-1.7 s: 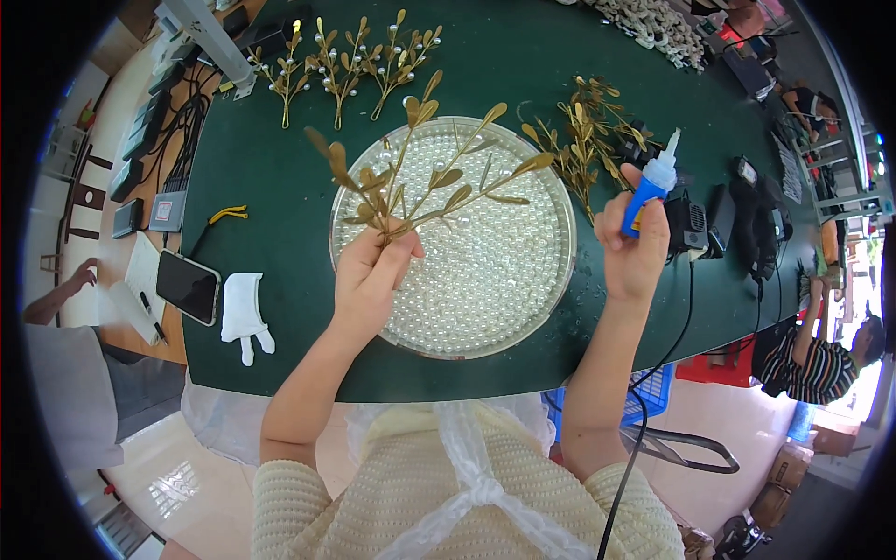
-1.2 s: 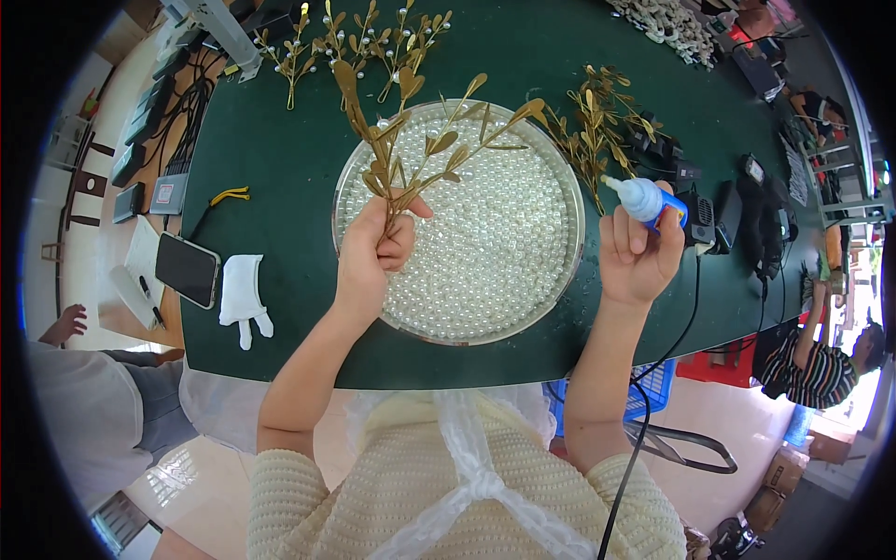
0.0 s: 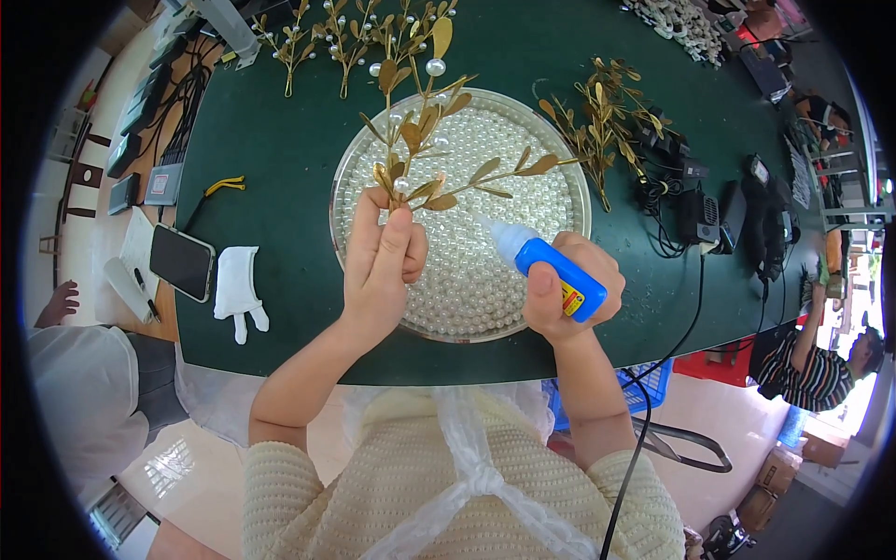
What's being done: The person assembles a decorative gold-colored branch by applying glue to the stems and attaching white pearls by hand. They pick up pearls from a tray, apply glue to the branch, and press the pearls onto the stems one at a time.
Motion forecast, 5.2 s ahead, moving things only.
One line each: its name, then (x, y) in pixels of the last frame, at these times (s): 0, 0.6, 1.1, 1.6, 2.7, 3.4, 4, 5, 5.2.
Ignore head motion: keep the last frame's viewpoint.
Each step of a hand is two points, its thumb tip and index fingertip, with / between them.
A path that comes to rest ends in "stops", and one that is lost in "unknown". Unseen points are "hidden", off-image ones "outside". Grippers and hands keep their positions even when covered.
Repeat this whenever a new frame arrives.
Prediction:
blue glue bottle: (549, 269) (539, 269) (538, 270) (537, 271) (539, 274) (661, 230) (644, 221) stops
left hand: (399, 210)/(407, 212) (405, 213)/(412, 216) (406, 211)/(414, 216) (409, 212)/(416, 215) (410, 210)/(420, 214) (402, 202)/(425, 200) (396, 198)/(424, 193) unknown
right hand: (523, 262)/(549, 274) (508, 258)/(542, 273) (508, 257)/(543, 276) (509, 258)/(545, 278) (513, 261)/(546, 278) (689, 242)/(656, 236) (630, 225)/(644, 224) (544, 228)/(541, 221) (546, 225)/(548, 215)

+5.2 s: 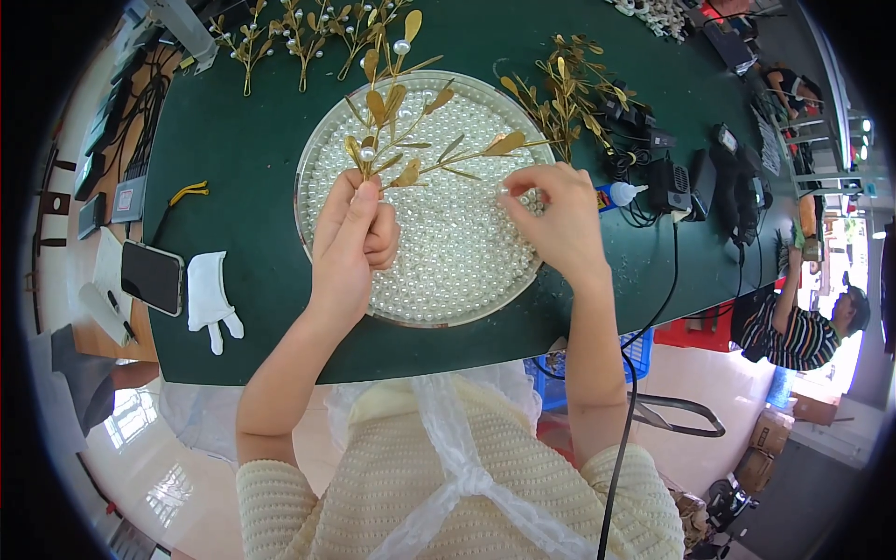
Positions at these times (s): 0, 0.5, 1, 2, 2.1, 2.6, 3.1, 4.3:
gold leafy branch: (403, 132) (404, 133) (399, 133) (428, 147) (431, 146) (434, 150) (434, 153) (431, 158)
white pearl: (503, 190) (505, 194) (492, 187) (464, 206) (466, 203) (463, 209) (448, 215) (438, 216)
left hand: (363, 184)/(390, 182) (368, 186)/(386, 185) (366, 189)/(379, 195) (394, 208)/(404, 205) (393, 206)/(404, 206) (396, 209)/(407, 209) (393, 209)/(403, 208) (377, 200)/(407, 206)
right hand: (517, 201)/(518, 191) (502, 210)/(508, 182) (484, 203)/(495, 184) (464, 218)/(468, 191) (465, 218)/(470, 191) (462, 223)/(464, 195) (450, 232)/(453, 208) (446, 237)/(451, 210)

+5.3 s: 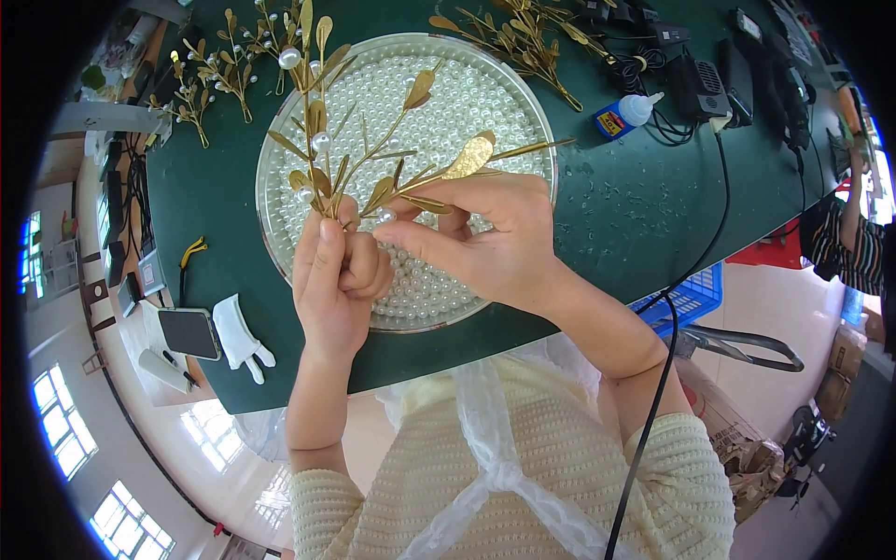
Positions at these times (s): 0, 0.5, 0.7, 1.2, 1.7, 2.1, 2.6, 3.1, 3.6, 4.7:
gold leafy branch: (365, 154) (364, 154) (368, 153) (366, 154) (367, 154) (360, 153) (349, 136) (375, 133) (388, 136) (288, 119)
left hand: (315, 222)/(363, 202) (316, 219)/(356, 217) (315, 221)/(365, 198) (318, 220)/(356, 214) (317, 221)/(357, 211) (314, 219)/(353, 213) (314, 214)/(354, 200) (336, 208)/(369, 236) (352, 210)/(379, 233) (292, 202)/(317, 230)

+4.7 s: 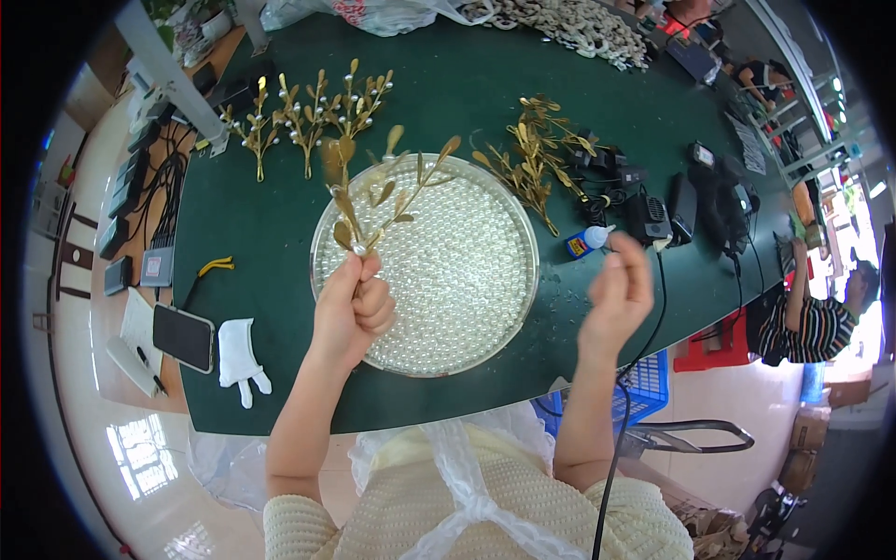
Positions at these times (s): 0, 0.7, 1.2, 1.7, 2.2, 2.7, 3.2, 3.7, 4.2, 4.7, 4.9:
gold leafy branch: (371, 193) (412, 206) (414, 213) (423, 220) (426, 227) stops
blue glue bottle: (588, 241) (593, 230) (544, 241) (561, 252) (530, 293) (525, 291) (521, 293) (523, 297) (518, 297) stops
left hand: (355, 254)/(368, 281) (378, 256)/(385, 291) (382, 259)/(386, 294) (386, 263)/(393, 298) (391, 268)/(399, 296) stops
right hand: (604, 257)/(614, 244) (581, 226)/(589, 212) (529, 270)/(547, 213) (579, 255)/(574, 234) (526, 304)/(558, 295) (518, 309)/(562, 292) (516, 295)/(548, 302) (516, 296)/(545, 308) (509, 302)/(535, 311) (504, 307)/(525, 312) (503, 307)/(524, 311)

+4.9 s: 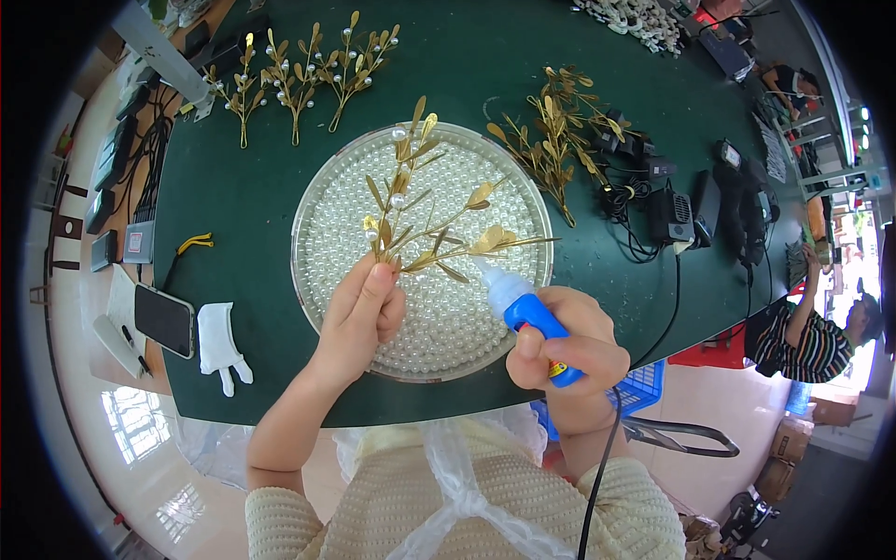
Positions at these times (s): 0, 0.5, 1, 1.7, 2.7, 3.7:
gold leafy branch: (420, 214) (419, 214) (395, 217) (468, 270) (475, 273) (364, 233)
blue glue bottle: (528, 316) (532, 314) (644, 231) (602, 346) (597, 355) (620, 247)
left hand: (379, 264)/(396, 288) (378, 263)/(397, 285) (350, 274)/(360, 272) (396, 313)/(383, 295) (399, 318)/(384, 302) (327, 287)/(333, 272)
right hand: (511, 324)/(537, 338) (514, 319)/(545, 331) (673, 224)/(661, 210) (621, 325)/(653, 287) (591, 330)/(628, 314) (605, 261)/(609, 236)

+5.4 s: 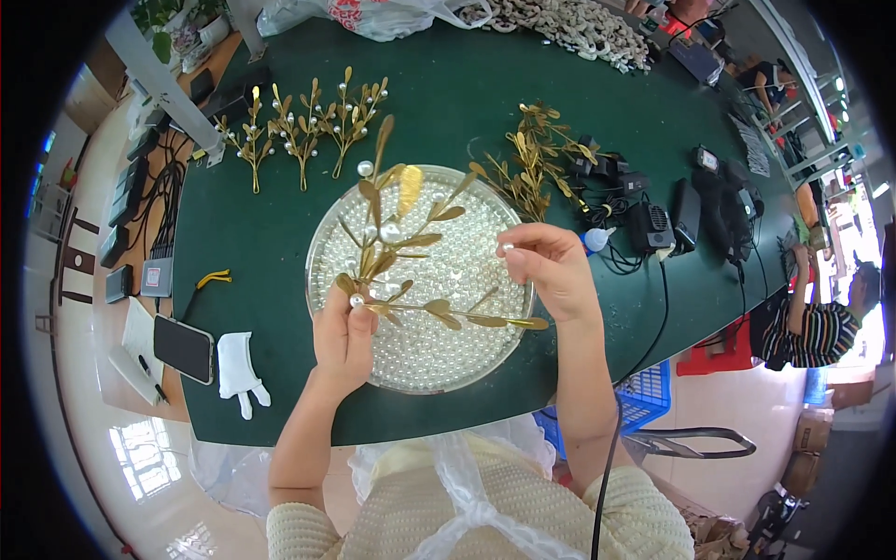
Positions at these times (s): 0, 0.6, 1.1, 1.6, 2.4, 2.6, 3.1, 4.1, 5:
gold leafy branch: (406, 259) (437, 268) (446, 269) (451, 270) (451, 267) (451, 267) (464, 286) (459, 277) (401, 302)
white pearl: hidden (440, 303) (450, 309) (455, 313) (456, 311) (457, 311) (474, 334) (477, 324) hidden
white pearl: (507, 248) (507, 274) (506, 278) (497, 285) (495, 280) (494, 278) (492, 296) (485, 295) (466, 322)
left hand: (364, 303)/(366, 299) (384, 310)/(377, 310) (387, 311)/(381, 310) (392, 314)/(382, 311) (391, 313)/(381, 310) (392, 312)/(382, 309) (400, 328)/(386, 315) (398, 320)/(384, 311) (361, 332)/(355, 325)
right hand: (507, 259)/(503, 239) (512, 282)/(500, 263) (510, 292)/(507, 267) (506, 292)/(498, 275) (510, 266)/(493, 256) (504, 282)/(491, 264) (504, 307)/(496, 285) (495, 306)/(489, 285) (476, 335)/(476, 314)

